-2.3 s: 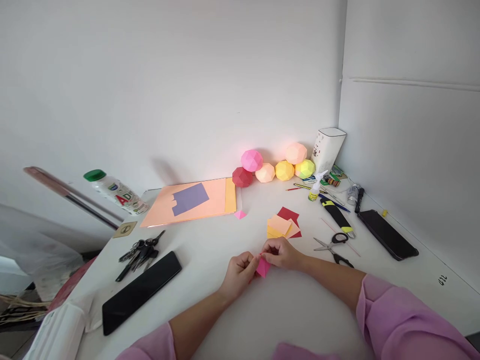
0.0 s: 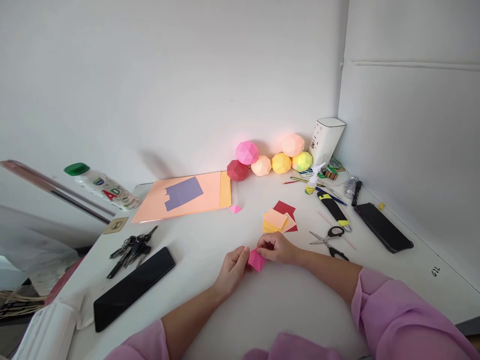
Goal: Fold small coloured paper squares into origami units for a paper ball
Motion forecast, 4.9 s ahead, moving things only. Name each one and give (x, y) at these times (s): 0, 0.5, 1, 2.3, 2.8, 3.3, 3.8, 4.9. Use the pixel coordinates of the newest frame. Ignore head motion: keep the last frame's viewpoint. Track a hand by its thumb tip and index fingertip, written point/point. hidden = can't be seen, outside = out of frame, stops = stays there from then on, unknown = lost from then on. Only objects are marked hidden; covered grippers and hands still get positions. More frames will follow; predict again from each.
pink origami paper: (256, 260) (256, 260) (258, 256) (252, 249) stops
left hand: (249, 247)/(248, 266) (251, 248)/(248, 263) (251, 249)/(247, 261) (251, 247)/(247, 238) (252, 250)/(251, 243) (254, 251)/(252, 243) (255, 251)/(253, 245) (254, 250)/(249, 242)
right hand: (257, 252)/(261, 254) (257, 252)/(261, 254) (258, 247)/(264, 250) (257, 245)/(253, 240) (257, 246)/(253, 243) (257, 245)/(254, 244) (256, 247)/(254, 246) (255, 257)/(252, 248)

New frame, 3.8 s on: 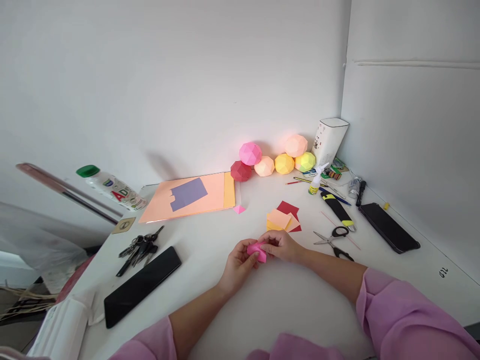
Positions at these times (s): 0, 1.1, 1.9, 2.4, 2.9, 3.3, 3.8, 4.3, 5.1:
left hand: (259, 251)/(257, 244) (258, 249)/(254, 242) (258, 250)/(263, 248) (257, 250)/(264, 248) (259, 250)/(263, 252) (259, 249)/(260, 253) (259, 249)/(257, 257) (253, 247)/(250, 271) (250, 244)/(254, 256)
right hand: (261, 247)/(258, 246) (259, 256)/(256, 248) (260, 248)/(260, 249) (260, 249)/(262, 251) (260, 252)/(263, 254) (262, 250)/(264, 254) (262, 251)/(265, 256) (262, 246)/(267, 251) (259, 257)/(257, 251)

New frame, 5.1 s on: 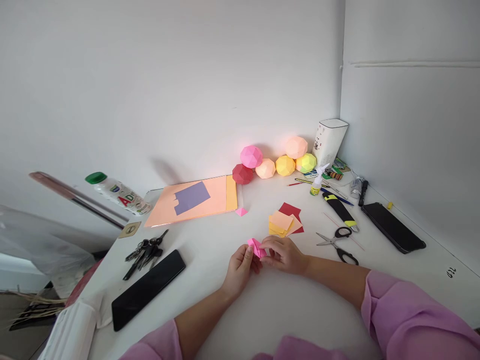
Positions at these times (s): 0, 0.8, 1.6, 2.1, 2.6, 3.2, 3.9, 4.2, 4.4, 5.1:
left hand: (253, 246)/(257, 258) (257, 248)/(260, 256) (258, 248)/(258, 259) (257, 247)/(261, 259) (260, 250)/(265, 261) (261, 251)/(266, 262) (261, 251)/(266, 265) (265, 255)/(267, 259) (264, 253)/(265, 258) (263, 252)/(263, 259)
right hand: (262, 259)/(259, 253) (265, 258)/(261, 261) (264, 257)/(261, 262) (264, 259)/(260, 263) (262, 255)/(265, 258) (261, 255)/(263, 253) (261, 253)/(260, 254) (262, 251)/(265, 254) stops

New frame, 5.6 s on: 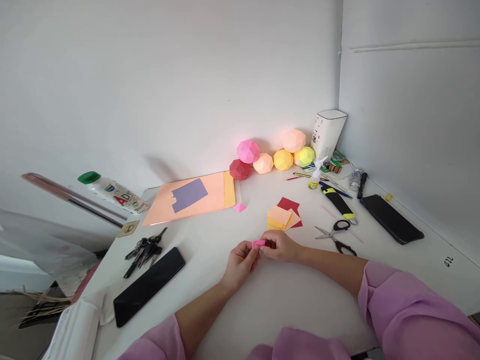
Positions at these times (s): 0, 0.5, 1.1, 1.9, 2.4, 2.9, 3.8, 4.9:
left hand: (259, 246)/(257, 254) (253, 242)/(251, 252) (259, 245)/(254, 255) (251, 240)/(258, 244) (255, 244)/(255, 236) (251, 241)/(258, 239) stops
right hand: (261, 250)/(264, 251) (266, 246)/(269, 247) (264, 250)/(268, 249) (262, 246)/(264, 245) (260, 250)/(260, 248) (261, 250)/(253, 241) (260, 253)/(262, 248) (263, 251)/(255, 248)

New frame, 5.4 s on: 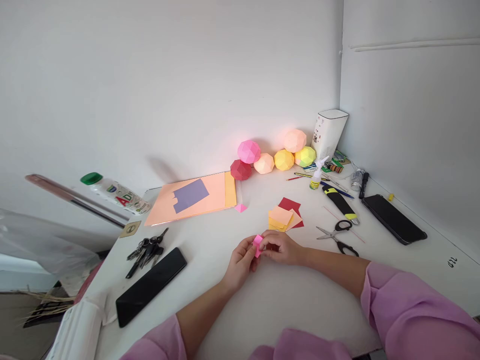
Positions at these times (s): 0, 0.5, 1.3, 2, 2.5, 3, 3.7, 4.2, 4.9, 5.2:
right hand: (261, 254)/(262, 253) (261, 252)/(262, 252) (264, 250)/(263, 255) (262, 251)/(258, 255) (262, 250)/(262, 253) (262, 246)/(267, 243) (263, 252)/(266, 252) (267, 252)/(270, 253) stops

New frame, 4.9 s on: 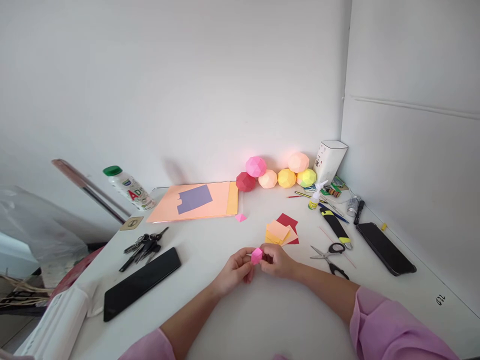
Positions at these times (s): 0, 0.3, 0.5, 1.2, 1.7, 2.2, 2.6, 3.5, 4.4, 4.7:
pink origami paper: (257, 256) (257, 252) (257, 254) (256, 259) (256, 258) (256, 258) (256, 257) (256, 258) (264, 247) (264, 247)
left hand: (254, 262)/(260, 253) (254, 255)/(254, 251) (255, 264)/(256, 261) (254, 266)/(252, 272) (253, 264)/(250, 273) (252, 264)/(247, 275) (252, 264)/(244, 278) (248, 269)/(232, 275) (226, 255)/(223, 281) (227, 256)/(223, 281)
right hand: (262, 264)/(264, 263) (261, 261)/(263, 262) (261, 262)/(263, 263) (261, 267)/(264, 267) (260, 268)/(264, 269) (260, 267)/(266, 268) (259, 268)/(269, 266) (259, 266)/(272, 264) (263, 253)/(274, 260) (263, 252)/(271, 260)

